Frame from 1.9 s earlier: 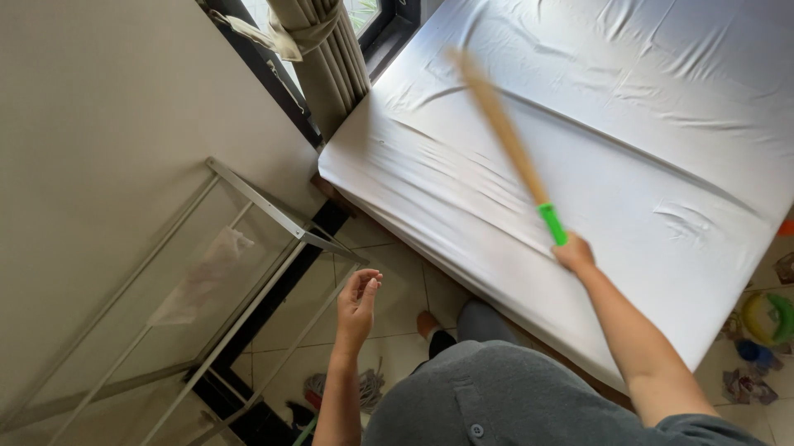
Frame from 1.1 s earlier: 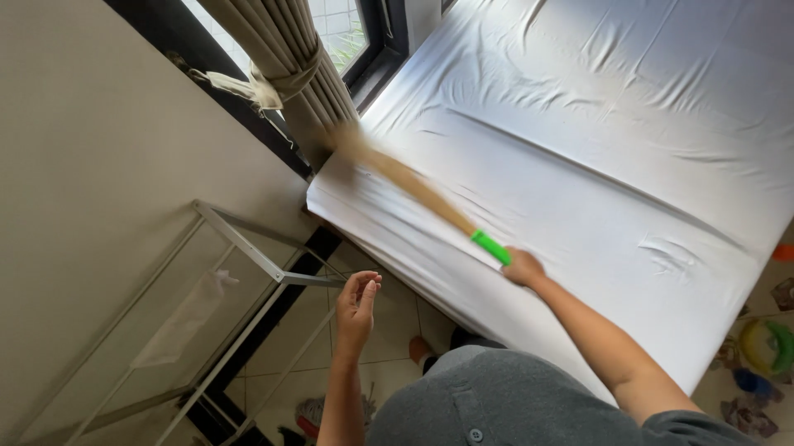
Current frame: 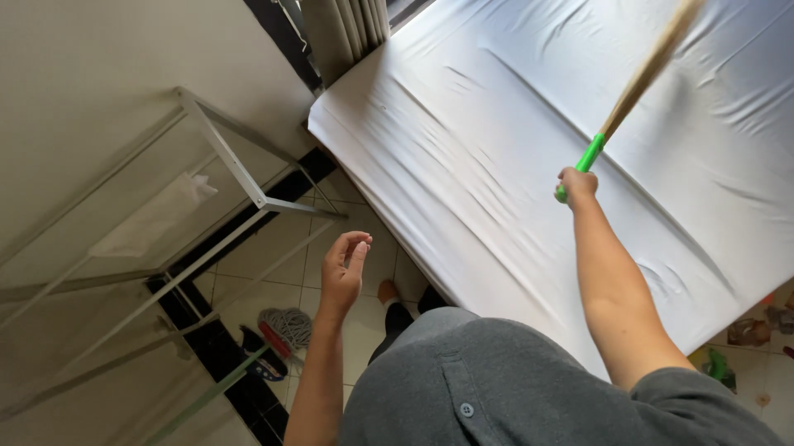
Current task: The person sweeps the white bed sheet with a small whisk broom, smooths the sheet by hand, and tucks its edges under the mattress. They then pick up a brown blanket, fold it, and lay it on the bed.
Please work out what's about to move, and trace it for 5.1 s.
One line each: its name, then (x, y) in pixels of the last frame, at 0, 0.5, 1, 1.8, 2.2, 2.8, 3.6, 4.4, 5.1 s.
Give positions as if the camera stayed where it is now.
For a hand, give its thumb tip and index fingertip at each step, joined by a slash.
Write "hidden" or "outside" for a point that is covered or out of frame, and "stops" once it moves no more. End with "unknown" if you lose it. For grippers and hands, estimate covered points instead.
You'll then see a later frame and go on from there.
whisk broom with green handle: (630, 97) (381, 208) (593, 172) (676, 390) (496, 252) (614, 304) (538, 284) stops
white bed sheet: (583, 136) (583, 136) (583, 136) (583, 136) (583, 136) (583, 136) (583, 136) (482, 243) (474, 246)
left hand: (364, 244)/(369, 239) (372, 237)/(376, 231) (425, 230)/(430, 226) (551, 238)/(551, 237) (582, 268)/(579, 268) (527, 297)/(525, 298) (467, 340)/(464, 346) (422, 294)/(428, 292) (424, 292)/(432, 290)
right hand: (561, 172)/(566, 174) (474, 274)/(471, 262) (529, 251)/(531, 255) (596, 378)/(570, 376) (481, 326)/(497, 336) (509, 318)/(511, 329) (506, 400)/(501, 393) (489, 372)/(488, 364) (507, 378)/(502, 364)

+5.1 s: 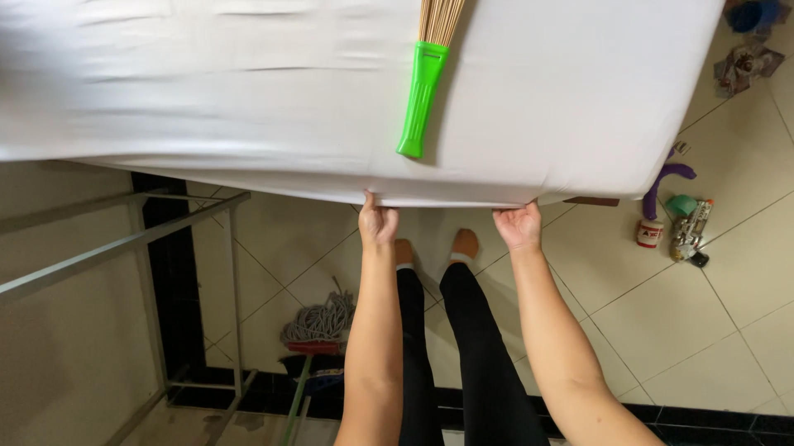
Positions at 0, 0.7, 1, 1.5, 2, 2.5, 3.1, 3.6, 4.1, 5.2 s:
whisk broom with green handle: (438, 27) (438, 27) (438, 27) (438, 27) (438, 27) (438, 27) (438, 27) (438, 27) (438, 27) outside
white bed sheet: (354, 81) (363, 95) (369, 82) (372, 86) (330, 52) (330, 52) (298, 73) (274, 65) (279, 47) outside
left hand: (364, 189)/(374, 178) (364, 217)/(380, 203) (369, 223)/(385, 210) (377, 184)/(380, 183) (291, 191)/(302, 190) (220, 184)/(233, 183) (203, 154)/(229, 151) (182, 170)/(202, 158) (177, 169)/(190, 150) (117, 163)/(92, 176)
right hand: (535, 187)/(518, 178) (545, 198)/(519, 186) (535, 203)/(515, 194) (521, 195)/(513, 198) (551, 212)/(548, 213) (376, 196)/(373, 201) (339, 165)/(329, 161) (293, 178)/(288, 170) (303, 172)/(285, 154) (440, 161)/(495, 146)

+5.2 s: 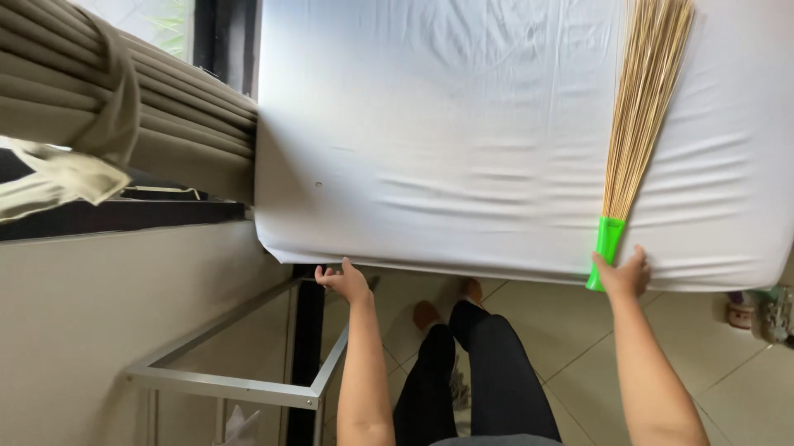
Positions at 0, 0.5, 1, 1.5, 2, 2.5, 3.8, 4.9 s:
whisk broom with green handle: (635, 142) (696, 38) (339, 134) outside outside outside outside (419, 121)
left hand: (345, 259)/(319, 268) (335, 190)/(327, 188) (320, 131)/(318, 134) (305, 81)/(278, 72) (336, 59)/(281, 50) (333, 58)/(277, 51) (332, 56)/(282, 49) (264, 242)/(263, 239)
right hand: (594, 255)/(639, 245) (613, 175)/(640, 169) (442, 203)/(440, 180) (476, 84)/(479, 89) outside outside (399, 40)/(408, 30) (518, 204)/(517, 191)

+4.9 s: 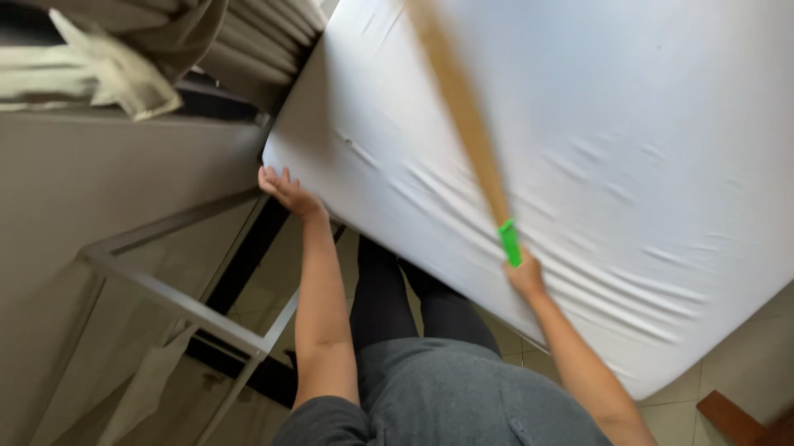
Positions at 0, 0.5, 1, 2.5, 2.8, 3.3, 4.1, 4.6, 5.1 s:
whisk broom with green handle: (471, 134) (390, 211) (448, 189) outside outside outside outside outside outside
left hand: (267, 180)/(264, 168) (282, 213)/(297, 193) (356, 281)/(379, 268) outside outside outside outside outside outside
right hand: (506, 260)/(512, 247) (476, 306)/(476, 288) (478, 301)/(494, 294) outside outside outside outside outside outside

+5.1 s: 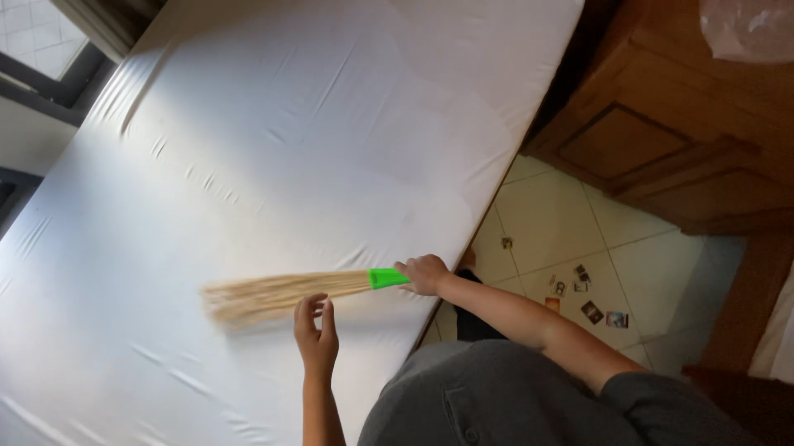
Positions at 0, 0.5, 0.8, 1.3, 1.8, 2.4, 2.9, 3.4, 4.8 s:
whisk broom with green handle: (316, 289) (499, 42) (386, 208) (393, 63) (330, 19) (257, 125) (260, 118) outside (355, 194)
left hand: (327, 304)/(325, 299) (404, 210)/(401, 207) (385, 187)/(381, 184) (359, 165)/(355, 165) (343, 136)/(338, 137) (342, 163)/(301, 189) (342, 164)/(300, 191) (339, 165)/(295, 191) (349, 271)/(345, 270)
right hand: (400, 290)/(400, 267) (484, 152)/(488, 161) (462, 213)/(463, 197) (448, 146)/(459, 149) (387, 54)/(404, 59) (332, 87)/(333, 73) (345, 90)/(351, 76) (350, 26)/(368, 21) (461, 220)/(458, 215)

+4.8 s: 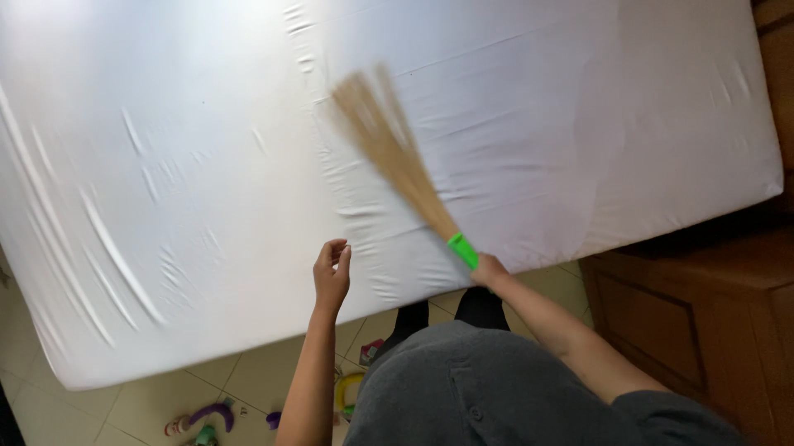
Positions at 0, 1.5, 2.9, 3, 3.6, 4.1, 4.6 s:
whisk broom with green handle: (409, 176) outside hidden hidden hidden hidden hidden
left hand: (345, 247)/(343, 242) outside outside outside outside outside outside
right hand: (472, 270)/(473, 263) outside outside outside outside outside outside

